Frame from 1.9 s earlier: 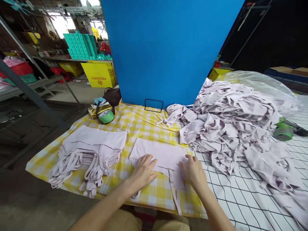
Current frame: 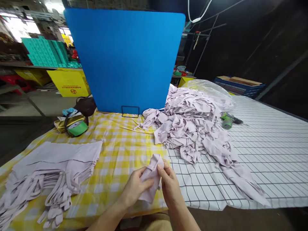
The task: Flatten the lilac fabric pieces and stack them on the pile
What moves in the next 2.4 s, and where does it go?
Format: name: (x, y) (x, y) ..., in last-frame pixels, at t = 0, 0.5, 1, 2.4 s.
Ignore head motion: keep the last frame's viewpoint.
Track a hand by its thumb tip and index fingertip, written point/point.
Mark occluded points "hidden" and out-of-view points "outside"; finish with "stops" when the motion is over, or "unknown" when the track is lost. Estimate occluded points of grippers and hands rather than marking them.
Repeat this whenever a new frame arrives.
lilac fabric piece with straps: (152, 178) (198, 189) (236, 184) (221, 176)
left hand: (156, 180)/(156, 172) (167, 191)/(175, 177) (156, 183)/(159, 174) (130, 167)/(131, 163)
right hand: (158, 164)/(154, 163) (216, 177)/(212, 180) (250, 174)/(251, 180) (146, 127)/(149, 132)

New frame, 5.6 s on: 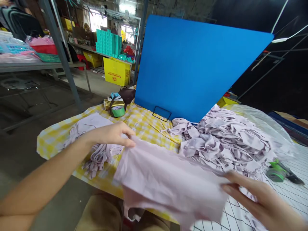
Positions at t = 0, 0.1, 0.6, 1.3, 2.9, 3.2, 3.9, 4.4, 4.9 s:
lilac fabric piece with straps: (171, 183) (160, 172) (155, 167) (154, 167) stops
left hand: (134, 146)/(127, 148) (139, 147)/(132, 147) (138, 143)/(141, 141) (130, 156)/(138, 147) (159, 197)/(168, 180) (160, 199)/(167, 182) (165, 220)/(177, 212) outside/(181, 224) (176, 213)/(178, 218)
right hand: (208, 181)/(205, 179) (192, 170)/(189, 171) (178, 161)/(177, 162) (180, 187)/(177, 177) (159, 218)/(154, 217) unknown

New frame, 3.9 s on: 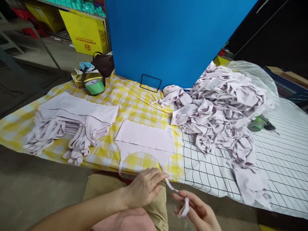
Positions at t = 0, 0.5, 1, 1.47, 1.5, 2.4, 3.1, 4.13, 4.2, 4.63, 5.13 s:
left hand: (160, 186)/(171, 177) (169, 195)/(175, 185) (169, 180)/(171, 182) (161, 177)/(170, 168) (161, 177)/(170, 167) (154, 153)/(160, 149) (158, 146)/(159, 146) (158, 146)/(158, 147) (158, 146)/(158, 147) (158, 147)/(157, 147) (159, 147)/(164, 144)

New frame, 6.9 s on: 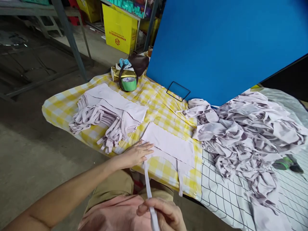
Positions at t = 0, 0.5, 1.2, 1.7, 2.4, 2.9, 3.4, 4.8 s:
lilac fabric piece with straps: (167, 146) (166, 144) (169, 142) (171, 143) (172, 146) stops
left hand: (146, 157)/(154, 153) (147, 161)/(155, 154) (165, 151)/(164, 156) (161, 153)/(155, 157) (159, 145)/(158, 145) (160, 144)/(159, 145) (160, 143)/(158, 145) (156, 143)/(161, 136)
right hand: (153, 212)/(142, 205) (191, 154)/(185, 157) (167, 153)/(161, 160) (161, 159)/(157, 155) (165, 147)/(161, 151) (167, 148)/(162, 150) (163, 146)/(160, 148) (144, 182)/(138, 178)

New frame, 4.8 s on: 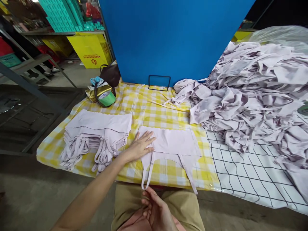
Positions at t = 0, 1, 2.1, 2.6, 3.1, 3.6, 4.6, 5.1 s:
lilac fabric piece with straps: (167, 145) (149, 147) (102, 123) (97, 126) stops
lilac fabric piece with straps: (185, 91) (185, 91) (185, 91) (184, 91) (173, 163) (168, 165) (164, 149) (178, 143)
left hand: (152, 147)/(156, 137) (95, 138)/(98, 137) (81, 113)/(79, 108) (131, 130)/(132, 117) (162, 146)/(162, 146) (175, 195)/(171, 179) (139, 135)/(144, 132) (173, 155)/(179, 150)
right hand: (150, 195)/(145, 191) (189, 148)/(186, 128) (138, 117)/(137, 108) (174, 102)/(173, 106) (183, 120)/(182, 128) (174, 149)/(168, 144) (201, 136)/(207, 141) (209, 130)/(199, 130)

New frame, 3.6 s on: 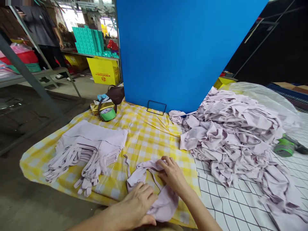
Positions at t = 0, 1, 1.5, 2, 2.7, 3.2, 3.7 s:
lilac fabric piece with straps: (155, 189) (152, 172) (165, 167) (156, 174) (144, 195) (150, 204) (147, 204)
left hand: (157, 225)/(155, 205) (131, 152)/(136, 149) (159, 176)/(165, 173) (134, 169)/(137, 157) (160, 162)/(158, 167) (177, 174)/(162, 189) (148, 189)/(152, 186)
right hand: (162, 172)/(157, 165) (186, 161)/(191, 167) (189, 156)/(182, 155) (145, 183)/(144, 169) (163, 185)/(161, 180) (178, 185)/(175, 170) (160, 180)/(161, 179)

